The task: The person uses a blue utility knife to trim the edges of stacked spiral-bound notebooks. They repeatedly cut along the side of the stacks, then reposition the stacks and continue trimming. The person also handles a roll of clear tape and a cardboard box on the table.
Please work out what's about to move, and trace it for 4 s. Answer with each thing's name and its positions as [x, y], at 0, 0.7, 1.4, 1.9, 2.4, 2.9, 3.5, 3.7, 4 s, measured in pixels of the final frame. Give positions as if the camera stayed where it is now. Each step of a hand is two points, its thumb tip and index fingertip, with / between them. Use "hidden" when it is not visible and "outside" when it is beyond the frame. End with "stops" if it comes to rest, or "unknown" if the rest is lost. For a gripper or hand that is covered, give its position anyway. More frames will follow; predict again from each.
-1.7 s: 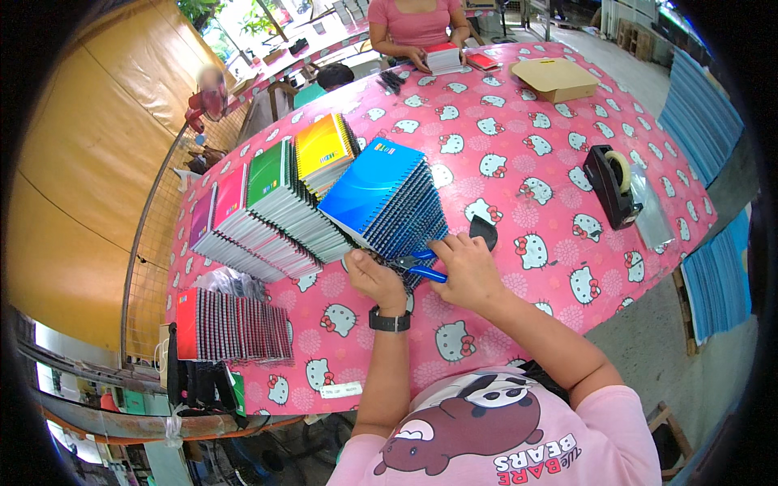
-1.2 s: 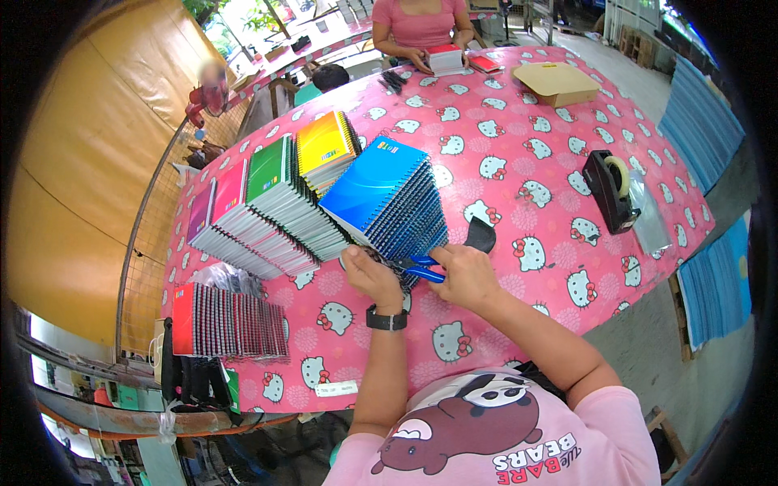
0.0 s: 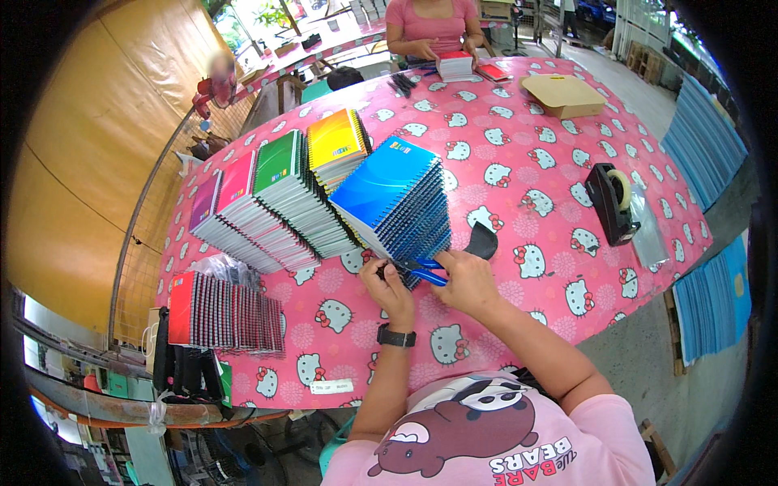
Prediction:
blue-handled cutting pliers: [423, 270] [425, 271] [425, 273] [467, 268] [495, 283] [493, 271] [469, 325] [365, 314] [292, 318]
bunch of black spiral wire offcuts: [383, 271] [383, 272] [376, 270] [371, 268] [324, 342] hidden hidden hidden hidden
left hand: [389, 266]/[383, 261] [388, 266]/[385, 263] [385, 260]/[386, 264] [351, 260]/[367, 257] [304, 335]/[312, 332] [224, 374]/[227, 367] [248, 335]/[255, 336] [247, 337]/[253, 338] [246, 345]/[250, 345]
right hand: [437, 281]/[439, 265] [440, 287]/[440, 266] [441, 286]/[441, 266] [467, 285]/[471, 267] [494, 296]/[494, 286] [494, 286]/[497, 276] [473, 341]/[471, 332] [349, 327]/[352, 323] [274, 323]/[288, 323]

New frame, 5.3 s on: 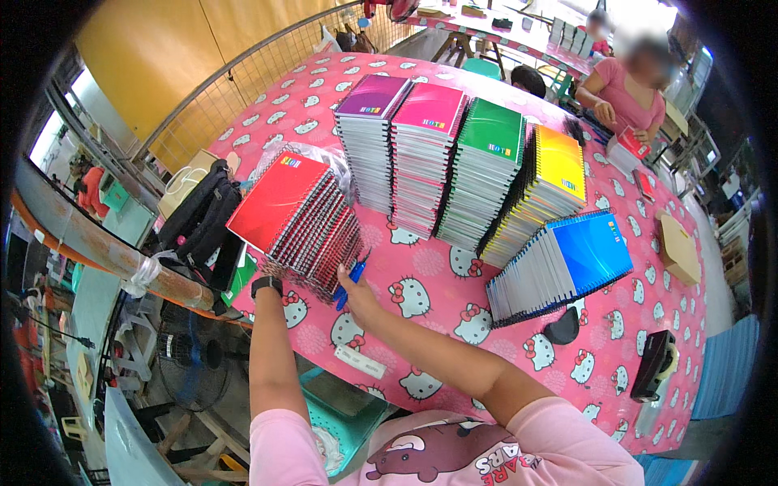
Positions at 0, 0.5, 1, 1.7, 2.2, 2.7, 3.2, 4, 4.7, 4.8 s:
blue-handled cutting pliers: [353, 277] [376, 300] [456, 290] [503, 365] [540, 391] [535, 375] [525, 342] [524, 325] stops
stack of red spiral notebooks: [299, 222] [329, 237] [417, 237] [424, 241] stops
left hand: [286, 255]/[285, 250] [309, 254]/[307, 245] [377, 270]/[377, 262] [268, 160]/[252, 159] [307, 311]/[293, 288] [436, 366]/[448, 351] [503, 330]/[497, 306] [505, 311]/[505, 299] stops
right hand: [339, 265]/[335, 267] [364, 286]/[361, 287] [448, 282]/[435, 281] [486, 380]/[484, 375] [526, 405]/[540, 383] [528, 385]/[545, 370] [524, 357]/[540, 338] [524, 343]/[540, 327] [522, 342]/[534, 331] [521, 343]/[533, 332]

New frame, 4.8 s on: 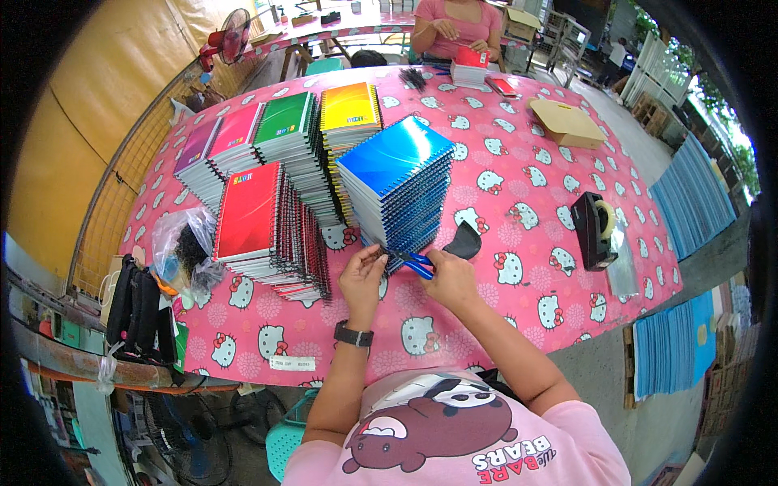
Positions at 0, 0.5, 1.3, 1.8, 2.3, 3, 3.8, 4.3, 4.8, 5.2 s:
blue-handled cutting pliers: [415, 262] [413, 263] [413, 266] [415, 268] [430, 269] [484, 275] [480, 279] stops
left hand: [383, 259]/[376, 246] [384, 260]/[376, 247] [387, 266]/[379, 251] [385, 266]/[380, 255] [377, 269]/[370, 257] [164, 277]/[170, 274] [223, 327]/[208, 328] stops
right hand: [422, 278]/[429, 262] [422, 276]/[428, 255] [422, 279]/[429, 259] [425, 281]/[431, 262] [432, 281]/[438, 270] [490, 272]/[473, 274] [486, 282]/[467, 284] unknown

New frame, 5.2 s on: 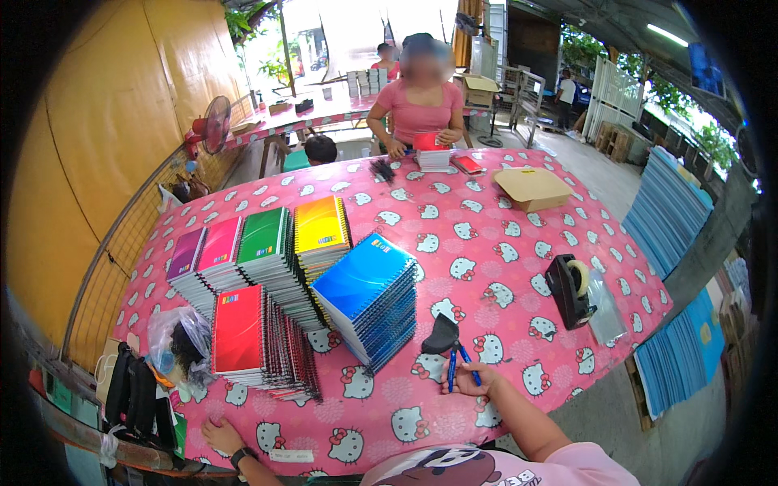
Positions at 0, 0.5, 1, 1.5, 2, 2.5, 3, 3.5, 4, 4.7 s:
blue-handled cutting pliers: [458, 360] [459, 363] [458, 363] [457, 365] [456, 366] [419, 372] [399, 365] [403, 365] [397, 367] [395, 370]
left hand: [220, 420]/[206, 420] [220, 421]/[205, 420] [219, 421]/[205, 420] [217, 423]/[204, 421] [214, 429]/[212, 427] [371, 405]/[360, 394] [375, 366]/[367, 357] stops
right hand: [465, 364]/[443, 367] [466, 361]/[446, 371] [464, 364]/[446, 371] [465, 365]/[444, 372] [463, 361]/[438, 368] [424, 383]/[427, 370] [407, 376]/[409, 355] [410, 376]/[412, 355] [408, 375]/[409, 362] [405, 380]/[407, 361]

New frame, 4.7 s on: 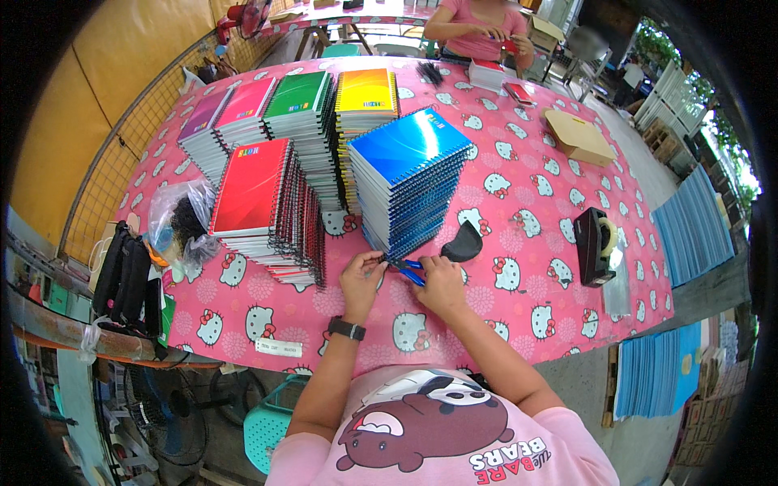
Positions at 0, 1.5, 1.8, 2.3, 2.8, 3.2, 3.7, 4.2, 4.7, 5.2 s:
blue-handled cutting pliers: [408, 270] [444, 282] [442, 280] [445, 280] [440, 282] [418, 273] [407, 272] stops
left hand: [383, 264]/[378, 253] outside outside outside [377, 281]/[365, 267] [387, 267]/[376, 256] stops
right hand: [416, 284]/[422, 263] [446, 288]/[452, 272] [443, 288]/[450, 270] [445, 287]/[452, 270] [441, 292]/[449, 274] [424, 287]/[429, 269] [414, 286]/[421, 268] [416, 287]/[421, 263] [414, 287]/[421, 270] [418, 287]/[424, 265]

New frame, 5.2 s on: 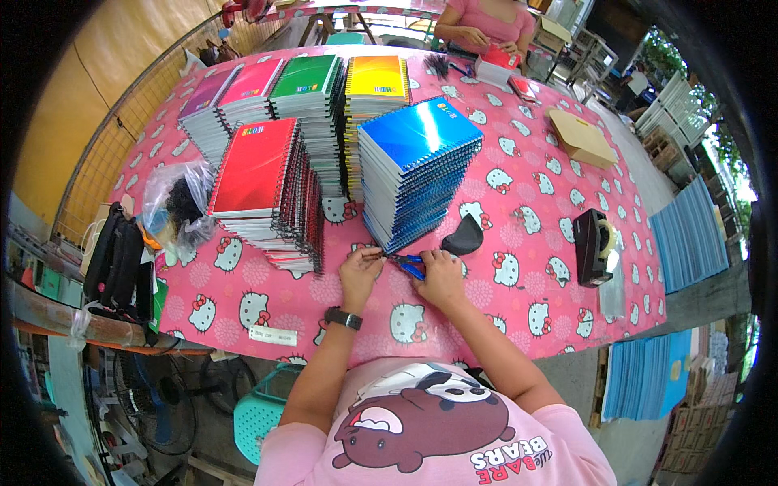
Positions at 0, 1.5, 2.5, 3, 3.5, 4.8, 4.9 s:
blue-handled cutting pliers: [407, 265] [406, 265] [406, 264] [453, 276] stops
left hand: [382, 259]/[378, 250] [384, 262]/[379, 252] [382, 263]/[379, 252] [373, 290]/[370, 260] [363, 301]/[363, 290] [173, 221]/[151, 212] [185, 225]/[160, 216]
right hand: [416, 278]/[423, 256] [416, 280]/[423, 259] [418, 275]/[423, 262] [450, 284]/[457, 266] [450, 281]/[457, 264] [449, 286]/[457, 268] [447, 287]/[456, 268]

